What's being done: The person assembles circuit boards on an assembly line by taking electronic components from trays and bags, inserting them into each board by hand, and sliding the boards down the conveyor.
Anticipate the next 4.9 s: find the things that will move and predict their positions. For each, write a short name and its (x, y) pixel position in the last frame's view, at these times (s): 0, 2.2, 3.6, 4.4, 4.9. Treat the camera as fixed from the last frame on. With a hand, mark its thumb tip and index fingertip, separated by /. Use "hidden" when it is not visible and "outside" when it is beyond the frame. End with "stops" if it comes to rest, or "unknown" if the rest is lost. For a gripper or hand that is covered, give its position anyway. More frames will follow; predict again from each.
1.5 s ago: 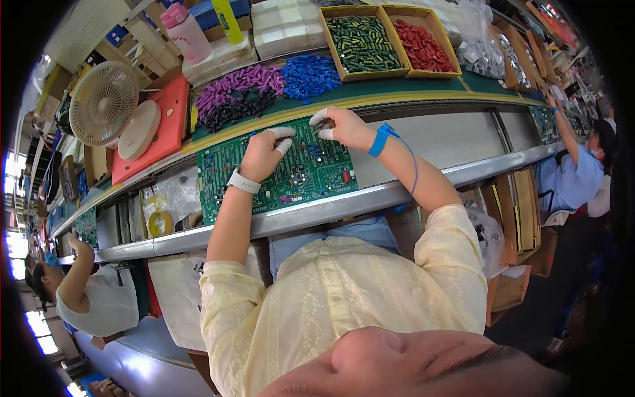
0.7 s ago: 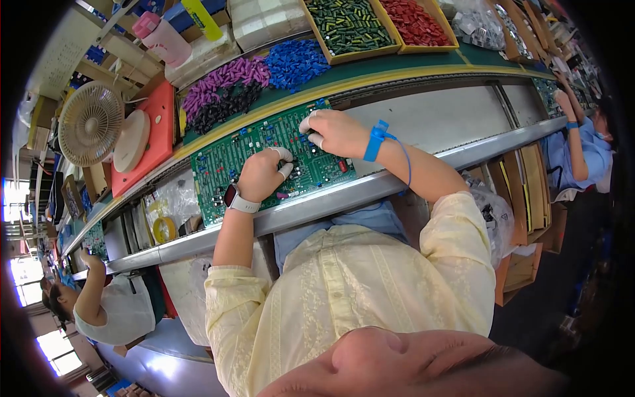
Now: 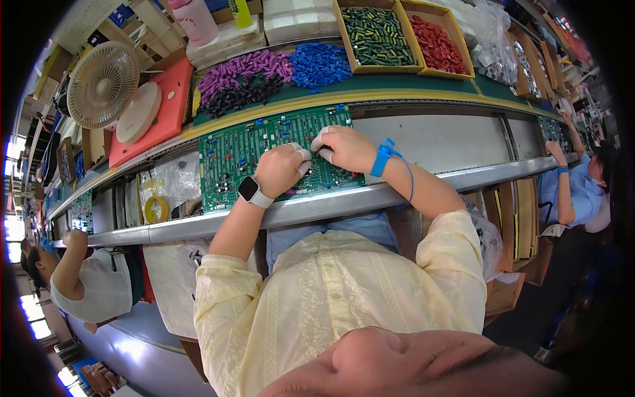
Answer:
left hand: (305, 165)/(306, 160) (213, 271)/(206, 260) (289, 180)/(293, 173) (293, 189)/(299, 181) (292, 189)/(300, 169)
right hand: (322, 154)/(317, 150) (475, 233)/(479, 232) (476, 237)/(481, 235) (475, 188)/(475, 178) (362, 166)/(348, 154)

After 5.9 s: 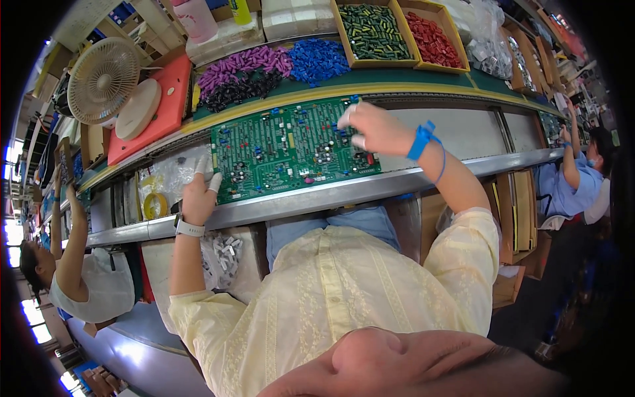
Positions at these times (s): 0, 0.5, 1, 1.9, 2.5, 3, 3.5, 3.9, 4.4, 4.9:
green circuit board: (295, 147) (313, 144) stops
left hand: (218, 178)/(205, 158) (294, 103)/(294, 95) (309, 88)/(309, 84) (270, 134)/(269, 128) (276, 140)/(276, 137) (278, 141)/(277, 138) (268, 127)/(265, 121) (259, 119)/(258, 114) (254, 86)/(253, 82) (254, 61)/(250, 57)
right hand: (355, 135)/(343, 125) (341, 76)/(338, 74) (300, 137)/(291, 133) (293, 130)/(285, 127) (305, 104)/(301, 102) (292, 123)/(288, 119) (289, 129)/(283, 126) (286, 133)/(281, 131) (297, 120)/(287, 115) (425, 55)/(425, 47)

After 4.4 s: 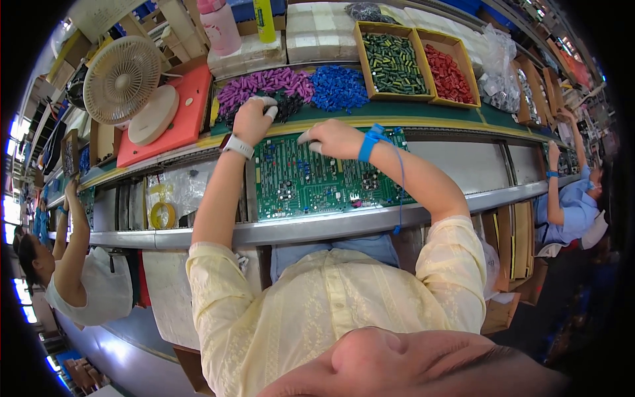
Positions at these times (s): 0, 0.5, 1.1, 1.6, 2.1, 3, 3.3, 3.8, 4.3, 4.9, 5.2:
purple capacitor: hidden hidden (269, 186) (270, 211) (272, 212) (277, 211) stops
red capacitor: hidden hidden hidden (411, 99) (349, 166) (343, 193) stops
dark green capacitor: hidden hidden hidden hidden hidden hidden hidden hidden (397, 74) (313, 146) (295, 177)
left hand: (276, 107)/(274, 103) (275, 81)/(271, 76) (269, 185)/(266, 178) (269, 213)/(268, 206) (269, 213)/(270, 208) (278, 198)/(282, 181) (300, 149)/(302, 136) (291, 142)/(290, 131) (289, 145)/(289, 135) (312, 152)/(317, 144) (291, 177)/(292, 170)
right hand: (316, 147)/(305, 140) (439, 89)/(439, 81) (442, 81)/(446, 76) (394, 104)/(393, 93) (357, 171)/(344, 161) (349, 198)/(344, 191) (348, 199)/(345, 192) (396, 83)/(404, 73) (392, 77)/(394, 71) (321, 157)/(313, 143) (315, 170)/(308, 159)

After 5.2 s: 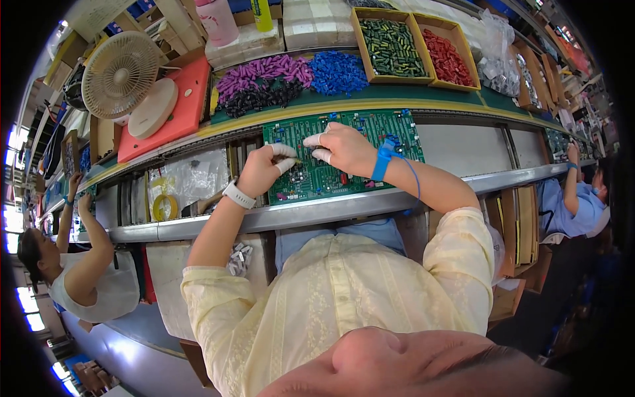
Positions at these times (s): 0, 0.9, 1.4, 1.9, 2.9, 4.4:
left hand: (293, 162)/(294, 155) (296, 172)/(303, 168) (300, 172)/(304, 165) (297, 172)/(302, 166) (265, 182)/(271, 166) (213, 265)/(212, 258)
right hand: (317, 153)/(310, 143) (312, 159)/(309, 154) (311, 164)/(312, 158) (489, 194)/(490, 196) (472, 245)/(473, 242) (388, 165)/(382, 155)

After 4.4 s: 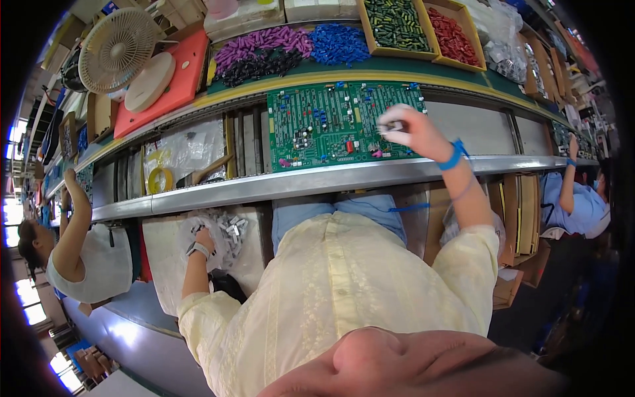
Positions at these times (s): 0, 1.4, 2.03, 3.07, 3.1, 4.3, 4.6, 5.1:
green circuit board: (347, 124) (347, 124) (347, 124) (347, 124) (347, 124) (516, 127) (533, 133) (533, 133)
small white connector: (391, 127) (331, 148) (343, 140) (343, 140) (343, 140) hidden hidden hidden
small white connector: hidden (273, 140) (278, 155) (281, 158) (281, 157) hidden hidden hidden
left hand: (209, 239)/(208, 231) (274, 148)/(276, 134) (280, 159)/(282, 149) (280, 157)/(287, 147) (281, 156)/(289, 144) (307, 108)/(309, 102) (311, 112)/(314, 106) (309, 118)/(314, 110)
right hand: (391, 136)/(385, 126) (339, 160)/(329, 145) (335, 176)/(331, 168) (278, 209)/(275, 185) (277, 207)/(275, 183) (489, 146)/(494, 149) (483, 127)/(489, 128) (338, 145)/(332, 132)

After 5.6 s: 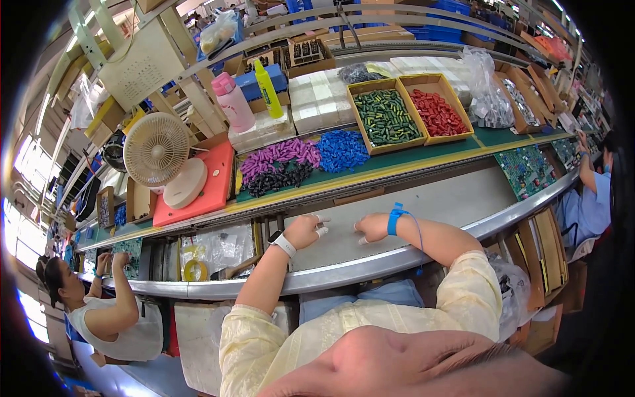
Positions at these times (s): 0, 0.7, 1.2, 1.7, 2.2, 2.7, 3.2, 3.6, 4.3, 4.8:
green circuit board: (127, 258) (127, 258) (127, 258) (127, 258) (127, 258) (127, 258) (127, 258) (127, 258) (127, 258) (163, 257)
left hand: (325, 230)/(328, 219) (325, 236)/(327, 219) (324, 240)/(323, 225) (322, 240)/(322, 224) (319, 230)/(318, 211) (309, 217)/(305, 203) (305, 208)/(302, 200) (300, 205)/(297, 201) (193, 258)/(187, 249) (153, 270)/(147, 269)
right hand: (361, 245)/(357, 232) (361, 243)/(359, 231) (361, 243)/(357, 230) (356, 230)/(345, 205) (354, 221)/(348, 202) (359, 199)/(361, 196) (365, 184)/(374, 185) (365, 190)/(376, 191) (378, 171)/(383, 176) (383, 173)/(388, 175)

